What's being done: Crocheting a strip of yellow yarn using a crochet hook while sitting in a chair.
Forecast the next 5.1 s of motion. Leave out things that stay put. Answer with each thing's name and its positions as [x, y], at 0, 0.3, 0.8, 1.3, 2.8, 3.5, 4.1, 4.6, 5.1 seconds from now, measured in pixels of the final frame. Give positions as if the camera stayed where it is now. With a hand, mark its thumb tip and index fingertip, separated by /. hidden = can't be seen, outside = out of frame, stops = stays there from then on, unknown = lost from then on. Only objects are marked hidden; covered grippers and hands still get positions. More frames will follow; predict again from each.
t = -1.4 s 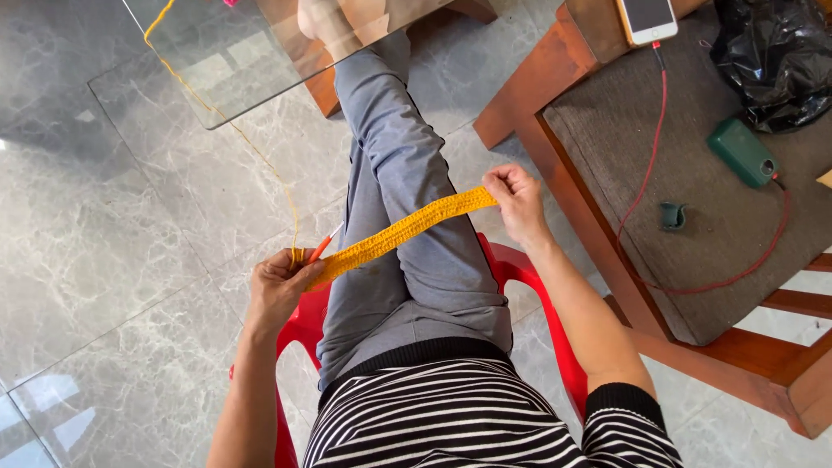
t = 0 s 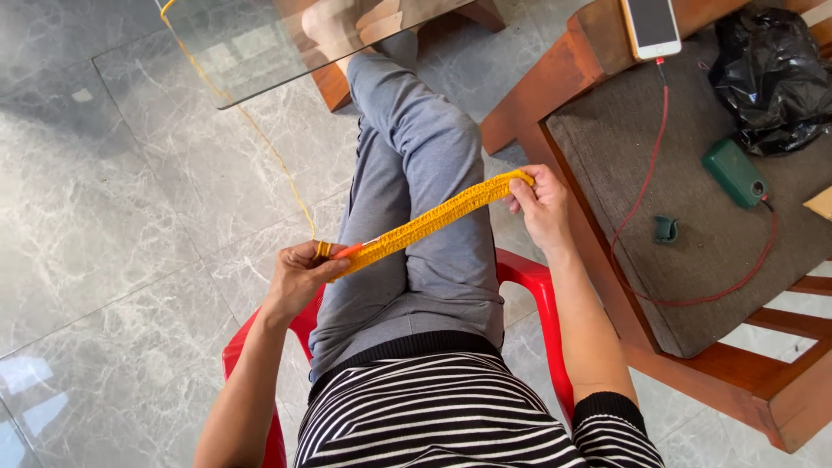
yellow crocheted strip: [432, 220] [433, 227] [424, 257] [420, 296] [416, 306] [411, 269] [398, 313] [388, 310] [392, 300]
orange-handled crochet hook: [351, 251] [386, 264] [419, 249] [462, 252] [477, 253] [426, 307] [479, 327] [452, 316] [427, 333]
left hand: [358, 262]/[352, 248] [380, 276]/[375, 263] [399, 262]/[394, 247] [398, 303]/[389, 273] [387, 308]/[339, 212] [374, 281]/[352, 257] [366, 304]/[338, 220] [387, 310]/[364, 270] [388, 301]/[360, 254]
right hand: [514, 179]/[513, 176] [405, 273]/[407, 229] [392, 264]/[394, 244] [447, 259]/[452, 251] [476, 259]/[474, 249] [404, 310]/[416, 306] [443, 326]/[450, 311] [422, 306]/[424, 304] [404, 323]/[403, 319]

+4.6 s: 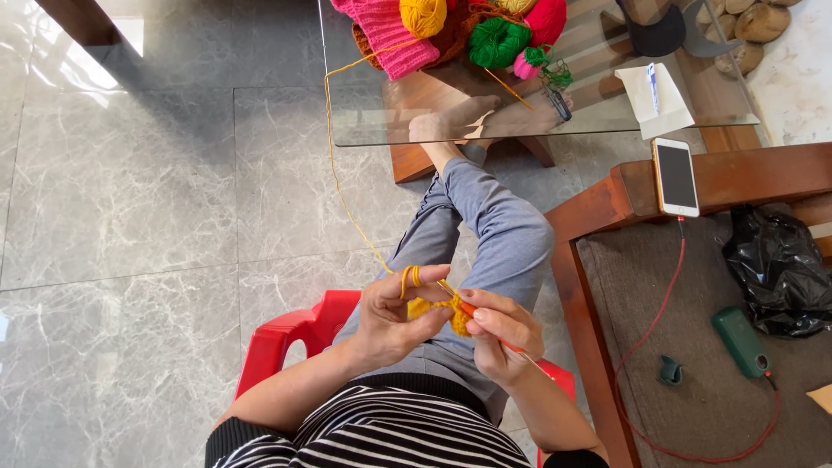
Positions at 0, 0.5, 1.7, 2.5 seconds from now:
orange-handled crochet hook: [498, 335] [477, 339] [503, 330] [508, 348]
right hand: [473, 321]/[478, 318] [458, 328]/[463, 319] [478, 322]/[479, 314] [490, 340]/[479, 333]

